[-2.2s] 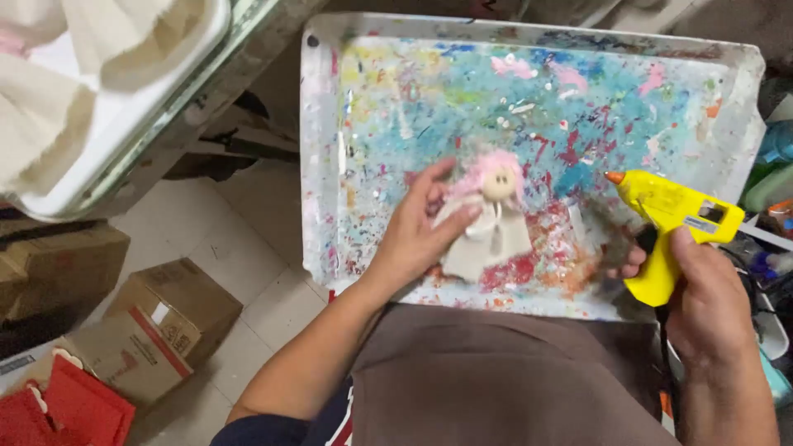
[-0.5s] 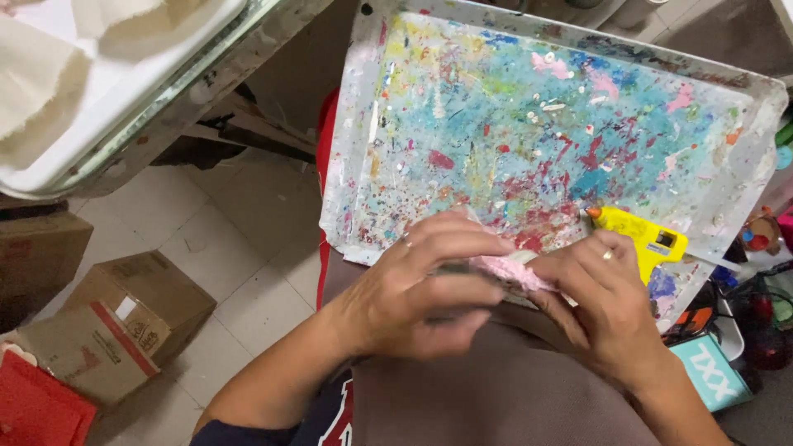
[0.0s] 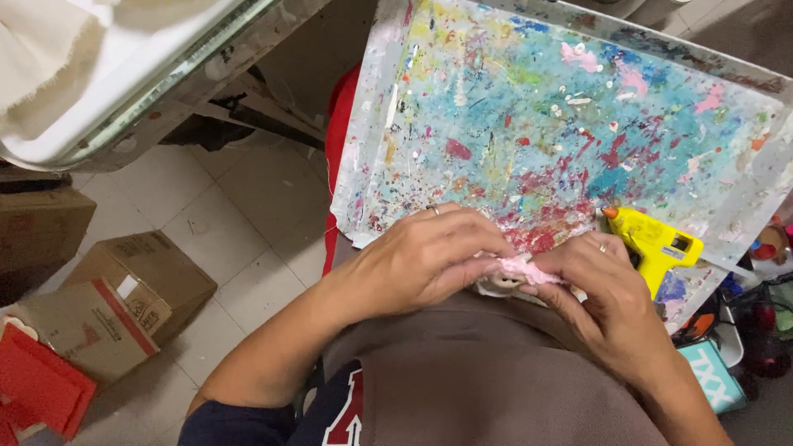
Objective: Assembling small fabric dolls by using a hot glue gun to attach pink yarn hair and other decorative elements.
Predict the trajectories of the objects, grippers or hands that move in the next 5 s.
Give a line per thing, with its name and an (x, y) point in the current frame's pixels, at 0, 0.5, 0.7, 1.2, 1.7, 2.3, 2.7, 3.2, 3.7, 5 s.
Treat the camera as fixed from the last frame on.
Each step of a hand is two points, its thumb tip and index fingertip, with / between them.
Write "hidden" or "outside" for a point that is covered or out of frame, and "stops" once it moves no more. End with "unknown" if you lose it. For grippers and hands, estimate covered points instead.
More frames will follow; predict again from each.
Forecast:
pink-haired fabric doll: (514, 275) (519, 262) (518, 266) (521, 246) (513, 292) (531, 319) (536, 285) (475, 241) (471, 229) (475, 228)
yellow hot glue gun: (654, 243) (654, 243) (654, 243) (654, 243) (654, 243) (654, 243) (654, 243) (653, 251) (707, 347) (623, 348)
left hand: (496, 268)/(509, 249) (491, 264)/(490, 266) (490, 254)/(495, 255) (470, 241)/(475, 215) (478, 280)/(492, 269) (540, 344)/(545, 307) (520, 314)/(530, 283) (472, 291)/(484, 288) (474, 289)/(484, 287) (481, 301)/(488, 295)
right hand: (535, 289)/(534, 272) (535, 277)/(535, 267) (541, 280)/(542, 269) (563, 274)/(570, 267) (527, 326)/(535, 304) (548, 329)/(543, 327) (600, 329)/(580, 328) (620, 287)/(659, 286) (683, 374)/(645, 299) (590, 365)/(609, 353)

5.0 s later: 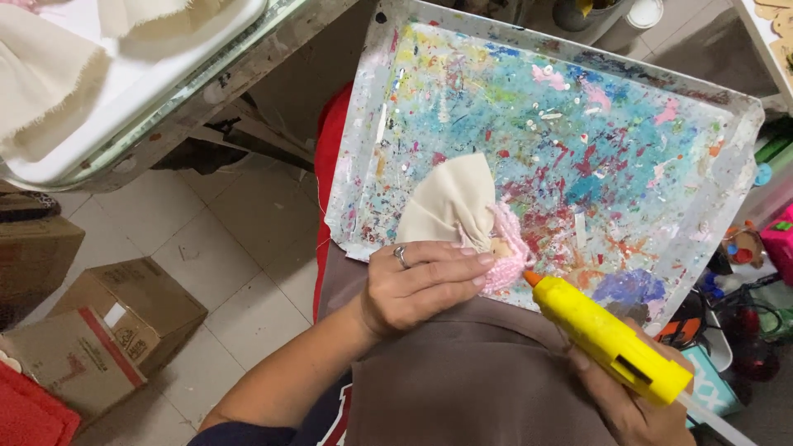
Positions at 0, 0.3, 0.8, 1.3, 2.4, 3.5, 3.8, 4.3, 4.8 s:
pink-haired fabric doll: (463, 223) (463, 223) (464, 223) (465, 222) (466, 224) (487, 249) (468, 236) (468, 234) (502, 279)
yellow hot glue gun: (610, 339) (592, 352) (596, 351) (594, 349) (628, 356) (590, 254) stops
left hand: (472, 289)/(478, 285) (472, 287)/(481, 282) (473, 289)/(480, 285) (476, 288)/(480, 285) (468, 283)/(481, 279) (485, 295)/(479, 290) (484, 295)/(481, 291) (484, 297)/(487, 291) (481, 278)/(463, 248)
right hand: (580, 360)/(597, 347) (562, 369)/(570, 347) (562, 365)/(581, 363) (563, 360)/(585, 362) (589, 382)/(599, 328) (548, 281)/(546, 269) (537, 309)/(545, 305) (488, 315)/(502, 333) (513, 324)/(565, 313)

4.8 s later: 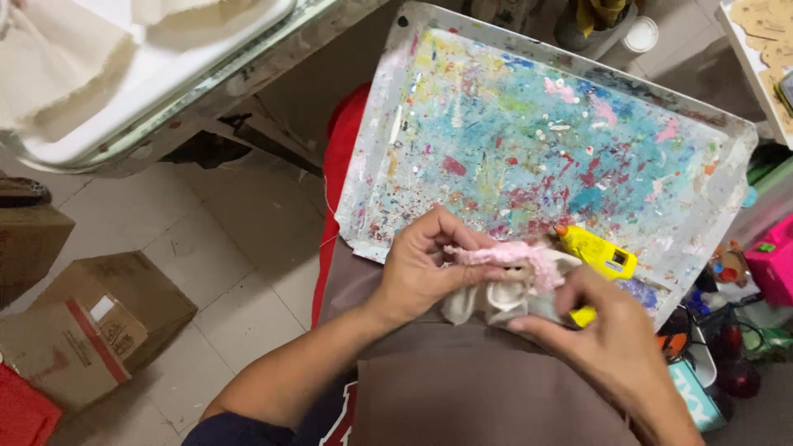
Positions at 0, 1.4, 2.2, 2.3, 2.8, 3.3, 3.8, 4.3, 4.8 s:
pink-haired fabric doll: (508, 280) (517, 269) (519, 255) (519, 252) (513, 246) (496, 232) (476, 218) (494, 254) (498, 267)
yellow hot glue gun: (597, 256) (597, 256) (597, 256) (597, 256) (597, 256) (597, 256) (597, 256) (601, 264) (615, 316)
left hand: (491, 276)/(474, 247) (497, 274)/(506, 233) (476, 259)/(466, 222) (468, 252)/(459, 226) (492, 257)/(470, 208) (487, 222)/(481, 192) (471, 215)/(459, 189) (484, 251)/(464, 217) (495, 268)/(472, 226)
right hand: (515, 325)/(565, 316) (575, 268)/(598, 231) (559, 259)/(572, 242) (564, 253)/(572, 241) (565, 239)/(569, 228) (595, 243)/(564, 246) (537, 289)/(537, 267) (578, 290)/(589, 267) (607, 348)/(603, 323)

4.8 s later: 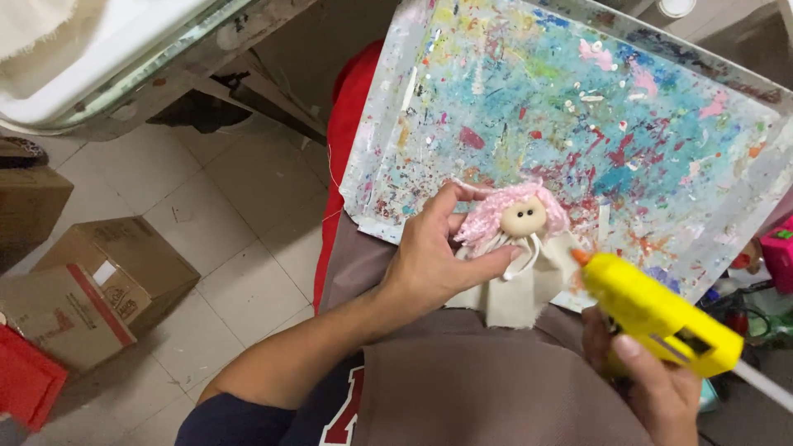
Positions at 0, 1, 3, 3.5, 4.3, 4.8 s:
pink-haired fabric doll: (518, 254) (512, 256) (448, 199) (452, 199) (456, 207) (399, 173)
yellow hot glue gun: (657, 317) (609, 310) (537, 238) stops
left hand: (514, 255)/(490, 208) (511, 262)/(499, 210) (430, 192)/(414, 156) (423, 192)/(412, 150) (430, 204)/(418, 155) (373, 172)/(361, 128)
right hand: (627, 342)/(623, 315) (583, 330)/(590, 294) unknown

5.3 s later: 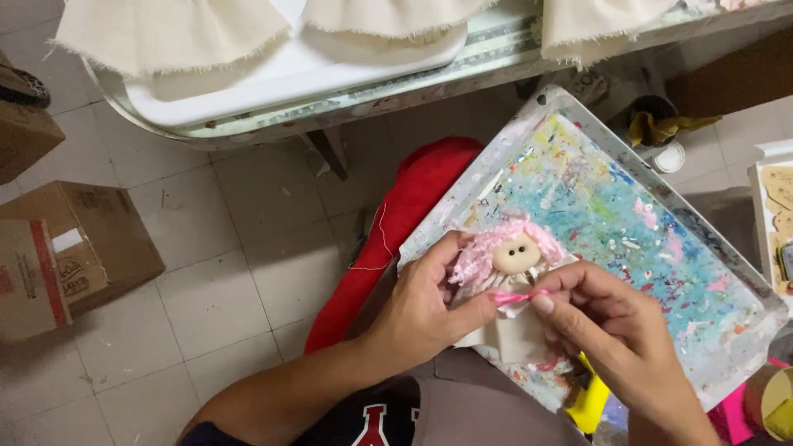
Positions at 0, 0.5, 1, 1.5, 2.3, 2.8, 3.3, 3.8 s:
pink-haired fabric doll: (515, 291) (519, 296) (520, 302) (523, 301) (526, 296) (553, 290) (563, 286) (577, 301)
pink ribbon bow: (514, 297) (519, 287) (525, 292) (526, 287) (520, 278) (529, 284) (531, 276) (564, 299)
left hand: (499, 295)/(499, 250) (505, 298)/(505, 266) (506, 304)/(499, 279) (500, 310)/(495, 251) (488, 283)/(493, 252) (489, 270)/(498, 259) (491, 271)/(497, 256) (526, 302)/(504, 297)
right hand: (542, 303)/(536, 301) (539, 298)/(533, 288) (535, 296)/(540, 289) (570, 302)/(584, 267) (619, 295)/(632, 259) (586, 305)/(606, 281) (636, 320)/(635, 295) (552, 314)/(568, 288)

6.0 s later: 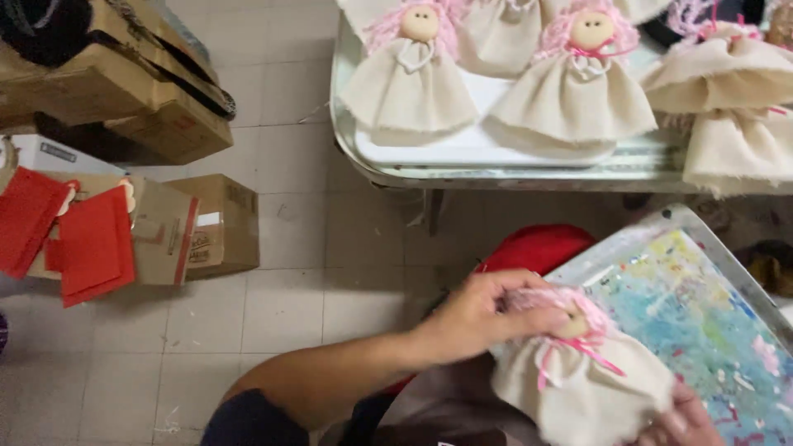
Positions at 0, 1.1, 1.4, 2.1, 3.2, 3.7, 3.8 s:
pink-haired fabric doll: (575, 365) (698, 286) (693, 257) stops
pink ribbon bow: (577, 346) (675, 267) (669, 262) (669, 262) (669, 262) hidden hidden
pink-haired fabric doll: (721, 68) (730, 78) (684, 160) (599, 311) stops
pink-haired fabric doll: (741, 149) (741, 149) (741, 149) (741, 149) outside (708, 314) (707, 315)
left hand: (561, 325)/(566, 306) (639, 271)/(633, 231) (587, 223)/(603, 221) (563, 289)/(559, 259) (531, 270)/(527, 255) (525, 145)/(511, 119) (525, 106)/(499, 67)

